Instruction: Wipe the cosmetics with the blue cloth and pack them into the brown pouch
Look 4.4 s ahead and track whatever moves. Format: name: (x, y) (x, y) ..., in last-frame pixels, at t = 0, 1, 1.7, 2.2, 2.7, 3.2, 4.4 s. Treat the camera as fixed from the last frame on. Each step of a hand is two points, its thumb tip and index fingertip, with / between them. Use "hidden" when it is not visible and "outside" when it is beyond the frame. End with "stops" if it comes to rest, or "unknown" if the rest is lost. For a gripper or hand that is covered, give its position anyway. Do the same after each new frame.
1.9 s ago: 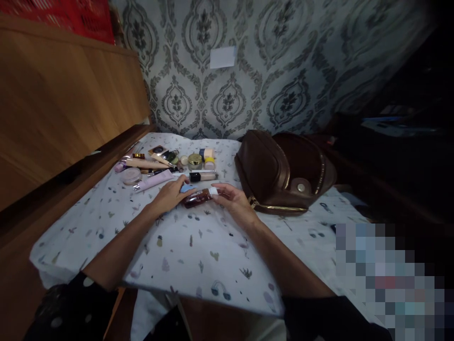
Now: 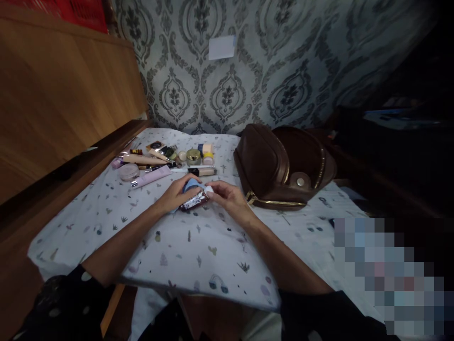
blue cloth: (191, 185) (174, 189) (180, 191) (189, 186) (178, 189) (188, 191) (186, 188)
left hand: (200, 188)/(200, 183) (185, 178)/(185, 177) (189, 187)/(193, 181) (193, 185)/(200, 183) (174, 189)/(183, 192) (180, 189)/(194, 191) (179, 187)/(191, 187)

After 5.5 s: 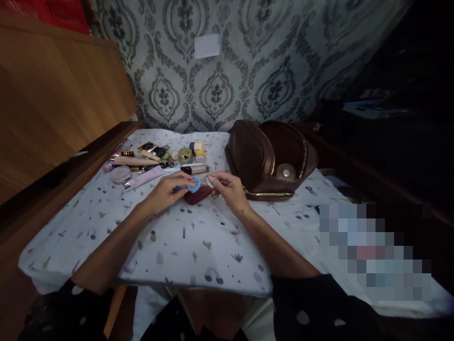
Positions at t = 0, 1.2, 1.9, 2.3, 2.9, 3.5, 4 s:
small brown bottle with white cap: (199, 192) (204, 187) (201, 188) (206, 188) (212, 187) (210, 182) (206, 183)
blue cloth: (192, 186) (197, 189) (184, 187) (197, 187) (204, 187) (211, 189) (198, 200)
left hand: (188, 188)/(197, 187) (189, 189)/(201, 190) (186, 187)/(193, 184) (191, 190)/(203, 187) (196, 191)/(208, 191) (205, 199)/(216, 197) (191, 199)/(200, 197)
right hand: (207, 178)/(207, 179) (207, 178)/(209, 181) (208, 177)/(211, 179) (211, 174)/(217, 181) (214, 172)/(213, 176) (212, 173)/(216, 180) (213, 171)/(217, 178)

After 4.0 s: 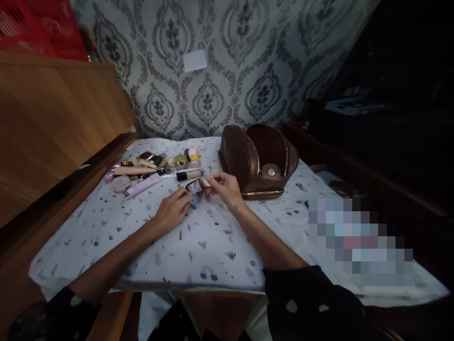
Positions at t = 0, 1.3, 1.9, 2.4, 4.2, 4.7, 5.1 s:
small brown bottle with white cap: (199, 187) (190, 191) (199, 194) (197, 194) hidden hidden hidden
blue cloth: (193, 203) (175, 196) (190, 196) (173, 206) hidden hidden hidden
left hand: (186, 203)/(195, 200) (183, 183)/(188, 181) (196, 181)/(198, 180) (178, 188)/(176, 191) (241, 152)/(240, 148) (243, 147)/(238, 147) (244, 146)/(240, 145)
right hand: (203, 175)/(209, 181) (199, 191)/(196, 185) (192, 192)/(196, 185) (192, 194)/(193, 187) unknown

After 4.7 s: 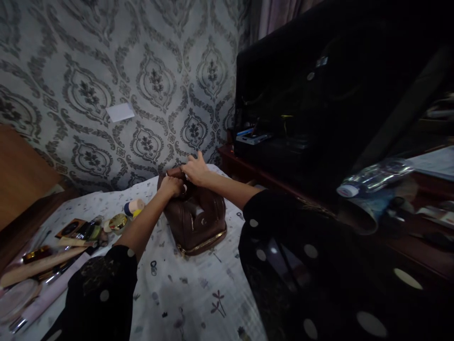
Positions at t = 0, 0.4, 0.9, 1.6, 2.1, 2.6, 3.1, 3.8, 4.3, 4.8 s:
left hand: (182, 190)/(179, 189) (182, 188)/(180, 187) (184, 189)/(182, 188) (182, 188)/(181, 188) (182, 187)/(182, 187) (183, 188)/(184, 188) (185, 187)/(185, 184) (162, 198)/(165, 196) unknown
right hand: (187, 174)/(185, 171) (187, 177)/(185, 172) (187, 176)/(185, 175) (182, 174)/(182, 174) (183, 174)/(181, 174) (183, 174)/(182, 173) (185, 173)/(182, 173) (173, 171)/(168, 166) (127, 257)/(116, 253) (125, 278)/(121, 270)

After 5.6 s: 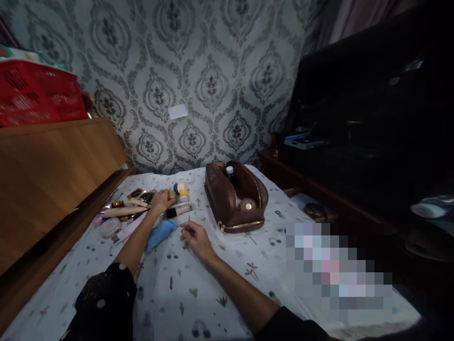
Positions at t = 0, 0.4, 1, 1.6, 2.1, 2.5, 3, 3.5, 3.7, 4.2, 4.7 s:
blue cloth: (162, 233) (162, 233) (162, 233) (164, 234) (184, 229) (186, 226) (181, 226) (180, 226) (179, 225) (174, 233) (173, 230)
frosted jar with gold lid: (172, 197) (165, 195) (178, 228) (182, 229) (186, 233) (185, 232) (183, 232) (182, 232) (182, 231) stops
left hand: (173, 199)/(170, 195) (169, 200)/(166, 191) (179, 233)/(176, 217) (166, 234)/(171, 227) (183, 231)/(186, 221) (187, 222)/(187, 219) (185, 221)/(185, 220) (183, 223)/(182, 219) (182, 223)/(182, 218) (176, 219)/(180, 213) (177, 221)/(180, 217)
right hand: (182, 231)/(178, 228) (183, 229)/(181, 223) (177, 241)/(181, 219) (179, 243)/(184, 223) (178, 245)/(183, 227) (181, 246)/(184, 227) (178, 245)/(183, 228) stops

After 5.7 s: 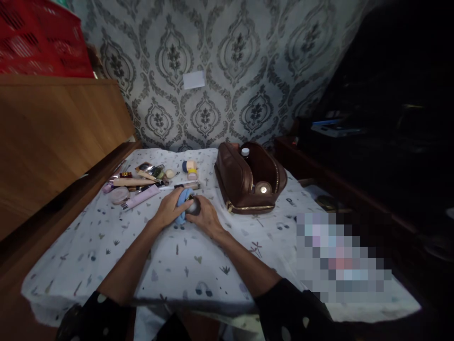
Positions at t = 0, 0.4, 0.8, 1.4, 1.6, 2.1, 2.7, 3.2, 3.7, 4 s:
blue cloth: (183, 204) (180, 212) (181, 214) (190, 208) (190, 206) (189, 204) (184, 210) stops
frosted jar with gold lid: (193, 206) (191, 206) (194, 204) (203, 200) (199, 201) (200, 201) (197, 196) stops
left hand: (191, 200)/(189, 196) (183, 191)/(181, 200) (184, 190)/(180, 204) (198, 207)/(198, 192) (201, 211)/(197, 190) (200, 212)/(196, 188) (191, 196)/(194, 188) stops
right hand: (187, 215)/(191, 199) (186, 216)/(190, 199) (188, 212)/(193, 196) (197, 195)/(201, 194) (201, 192)/(201, 196) (204, 189)/(206, 199) (202, 193)/(203, 182) (208, 189)/(200, 188) (205, 189)/(205, 200) (202, 193)/(202, 187)

